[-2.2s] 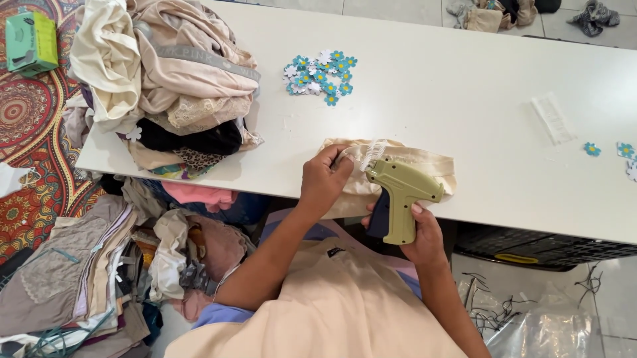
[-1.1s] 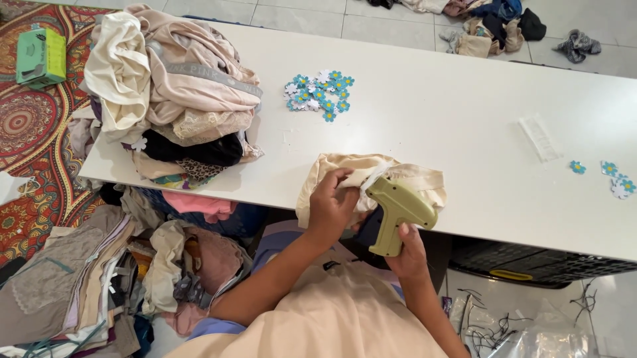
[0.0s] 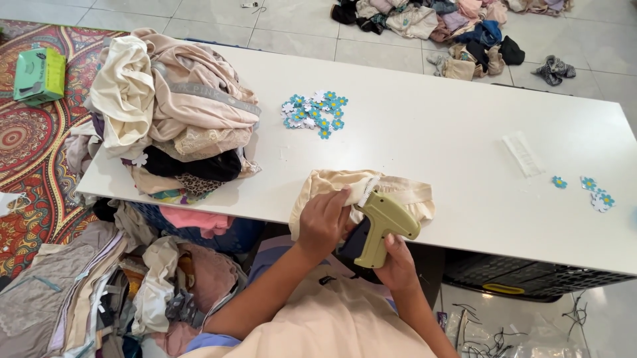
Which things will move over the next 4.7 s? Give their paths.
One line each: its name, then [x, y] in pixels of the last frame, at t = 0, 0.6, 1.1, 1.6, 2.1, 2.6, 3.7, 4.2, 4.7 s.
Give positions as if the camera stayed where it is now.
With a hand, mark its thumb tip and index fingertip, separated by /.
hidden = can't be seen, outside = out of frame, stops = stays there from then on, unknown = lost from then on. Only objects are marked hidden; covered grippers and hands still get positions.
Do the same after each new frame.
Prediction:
olive green tagging gun: [384, 222] [384, 218] [389, 217] [392, 222] [382, 205] [374, 203] [357, 180] stops
left hand: [350, 198]/[350, 190] [348, 204]/[349, 187] [353, 201]/[358, 174] [363, 210]/[360, 190] [365, 208]/[366, 202] [322, 146]/[322, 142] [338, 134]/[341, 135] stops
right hand: [390, 232]/[375, 213] [382, 229]/[376, 202] [381, 232]/[380, 208] [382, 232]/[379, 221] [374, 211]/[392, 181] [377, 206]/[386, 180] [367, 189]/[366, 160] [367, 185]/[367, 159] [369, 183]/[369, 159]

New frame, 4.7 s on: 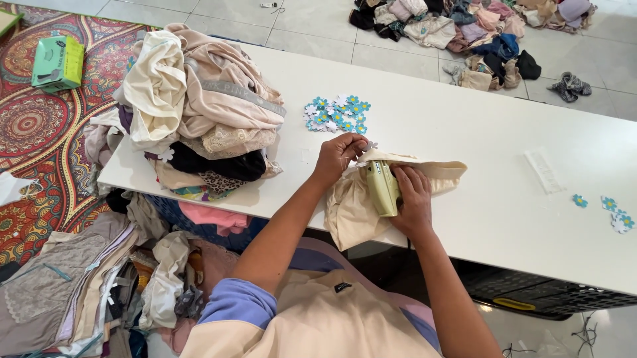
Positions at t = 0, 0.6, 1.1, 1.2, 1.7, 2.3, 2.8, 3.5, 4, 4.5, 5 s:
olive green tagging gun: [382, 187] [385, 184] [396, 170] [394, 171] [395, 175] [394, 177] [397, 177] [411, 187] [462, 167] stops
cream satin shorts with wide waistband: [363, 203] [364, 201] [365, 196] [360, 197] [358, 197] [358, 197] [357, 197] [368, 189] [372, 186] [300, 69] [197, 106]
blue paper flower tag: [371, 145] [373, 145] hidden hidden hidden hidden hidden hidden hidden hidden [131, 77]
left hand: [364, 142]/[367, 143] [369, 143]/[371, 143] [369, 155]/[372, 139] [370, 155]/[371, 141] [372, 151]/[373, 145] [370, 150]/[372, 144] [371, 154]/[374, 148] [360, 149]/[362, 140] [374, 165]/[361, 138] [275, 61]/[273, 47] [165, 84]/[139, 59]
right hand: [391, 191]/[393, 167] [398, 192]/[395, 166] [388, 181]/[389, 165] [386, 181]/[385, 168] [384, 181]/[386, 171] [378, 184]/[381, 176] [379, 181]/[377, 180] [393, 195]/[394, 188] [460, 186]/[487, 169] [455, 185]/[479, 171] [456, 189]/[476, 174]

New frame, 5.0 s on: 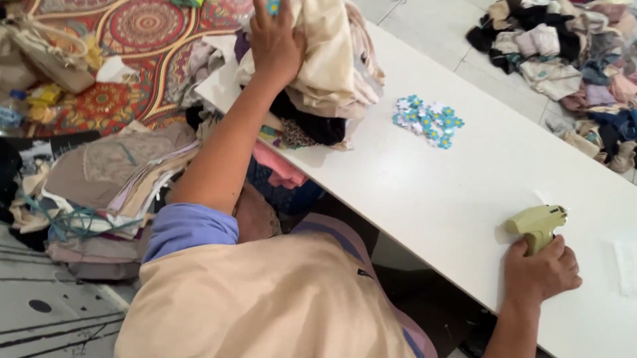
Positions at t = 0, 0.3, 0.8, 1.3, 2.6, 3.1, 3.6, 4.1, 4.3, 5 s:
olive green tagging gun: [536, 224] [517, 223] [502, 216] [490, 211] [486, 196] stops
thin off-white underwear: [208, 201] [208, 201] [208, 201] [206, 196] [327, 202] [408, 194] [400, 192] [433, 192] [458, 185] [437, 188]
left hand: [296, 25]/outside [267, 71]/[250, 43] [268, 221]/[260, 213] [242, 208]/[225, 196] [341, 183]/[356, 172] [373, 136]/[366, 107] [370, 140]/[361, 105] [378, 118]/[383, 95] [406, 183]/[408, 158] [373, 155]/[375, 157]
right hand: [526, 244]/[557, 239] [521, 244]/[542, 228] unknown

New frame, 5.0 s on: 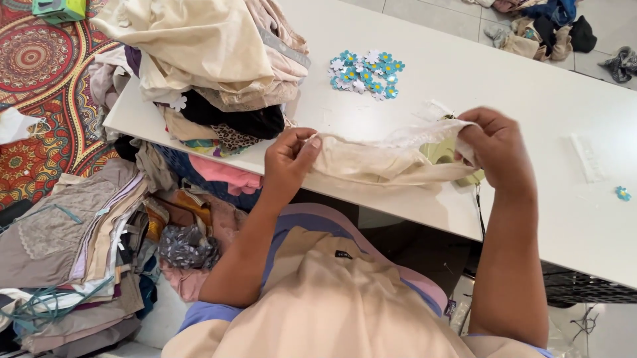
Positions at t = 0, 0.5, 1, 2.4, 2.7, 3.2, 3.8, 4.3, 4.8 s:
olive green tagging gun: [446, 151] [446, 151] [495, 153] [410, 197] [438, 173] [442, 175] [443, 173] [443, 164] [443, 164]
thin off-white underwear: [388, 159] [386, 174] [385, 175] [381, 162] [381, 175] [382, 171] stops
left hand: [315, 141]/[319, 141] [329, 148]/[334, 155] [333, 154]/[338, 156] [375, 175]/[382, 156] [397, 159]/[400, 153] [379, 99]/[372, 94] [372, 94]/[371, 90] [403, 112]/[415, 108] [405, 101]/[411, 106]
right hand: [462, 132]/[458, 131] [447, 164]/[473, 142] [505, 168]/[473, 159] [387, 213]/[390, 182] [416, 190]/[434, 161] [428, 186]/[442, 156] [431, 187]/[440, 159] [435, 179]/[442, 154] [438, 178]/[442, 154]

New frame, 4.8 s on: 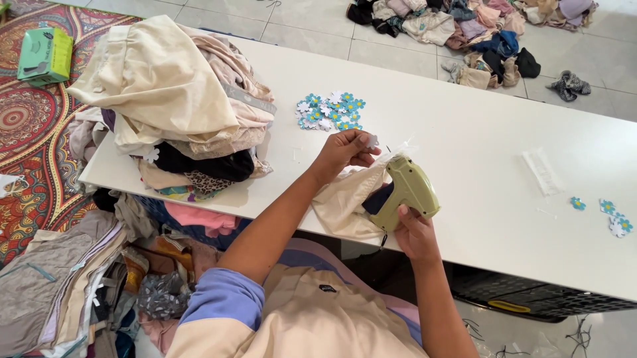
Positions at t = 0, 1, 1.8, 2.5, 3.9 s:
olive green tagging gun: [408, 190] [408, 190] [409, 191] [408, 192] [477, 169]
thin off-white underwear: [348, 201] [348, 202] [350, 204] [350, 210] [368, 197]
blue paper flower tag: [372, 141] [379, 148] [378, 148] [388, 156] hidden
left hand: [366, 136]/[373, 140] [379, 154]/[377, 146] [378, 152]/[375, 145] [387, 168]/[387, 153] [362, 145]/[362, 141]
right hand: [404, 204]/[405, 181] [406, 203]/[405, 185] [409, 203]/[408, 185] [403, 205]/[405, 182] [467, 192]/[500, 176]

